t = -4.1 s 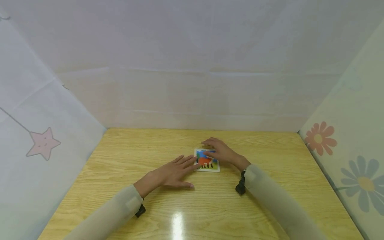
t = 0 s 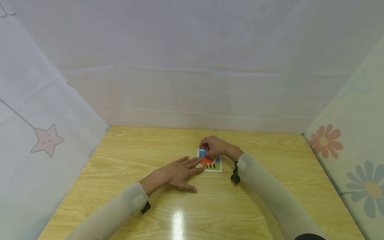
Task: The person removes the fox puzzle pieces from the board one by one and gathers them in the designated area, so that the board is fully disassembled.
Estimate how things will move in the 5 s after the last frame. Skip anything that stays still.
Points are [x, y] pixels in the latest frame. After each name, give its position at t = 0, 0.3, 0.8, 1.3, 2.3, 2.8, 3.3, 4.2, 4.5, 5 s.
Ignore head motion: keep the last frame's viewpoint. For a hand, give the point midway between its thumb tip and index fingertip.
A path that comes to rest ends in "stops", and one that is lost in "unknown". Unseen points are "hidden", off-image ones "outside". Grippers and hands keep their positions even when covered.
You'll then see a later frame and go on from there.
blue puzzle piece with green treetop: [202, 153] [202, 153] [202, 153] [202, 152] [219, 147] [228, 149] [238, 151] [243, 154] stops
right hand: [197, 153] [196, 153] [196, 151] [196, 150] [214, 146] [223, 148] [232, 150] [238, 153] stops

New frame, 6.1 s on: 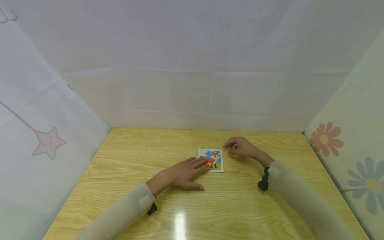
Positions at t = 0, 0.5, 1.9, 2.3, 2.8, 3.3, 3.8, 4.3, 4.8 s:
right hand: [221, 150] [211, 150] [203, 154] stops

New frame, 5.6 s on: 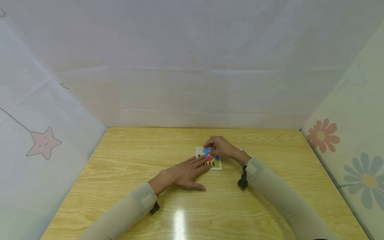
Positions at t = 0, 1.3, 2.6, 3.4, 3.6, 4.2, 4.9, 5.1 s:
blue sky puzzle piece with orange tab: [208, 151] [208, 151] [224, 147] [239, 148] [243, 149] [252, 151] stops
right hand: [201, 150] [202, 149] [219, 146] [234, 147] [238, 147] [247, 149] stops

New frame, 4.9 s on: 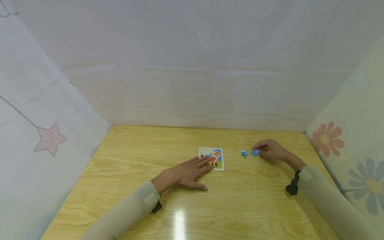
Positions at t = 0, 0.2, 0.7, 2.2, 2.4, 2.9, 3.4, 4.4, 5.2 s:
right hand: [250, 152] [250, 153] [250, 153] [215, 152] [213, 152] [212, 154] [213, 154] [212, 154] [212, 151]

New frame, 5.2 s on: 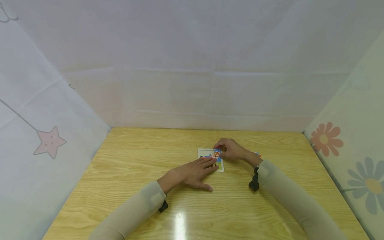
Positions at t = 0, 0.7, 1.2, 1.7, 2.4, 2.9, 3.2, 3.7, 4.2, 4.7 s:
puzzle piece with fox head: [217, 153] [218, 152] [224, 150] [231, 149] [243, 150] [250, 150] [254, 150] [261, 152] [265, 154] [268, 155]
right hand: [212, 152] [211, 151] [217, 149] [225, 148] [237, 147] [244, 147] [248, 148] [254, 149] [259, 151] [262, 154]

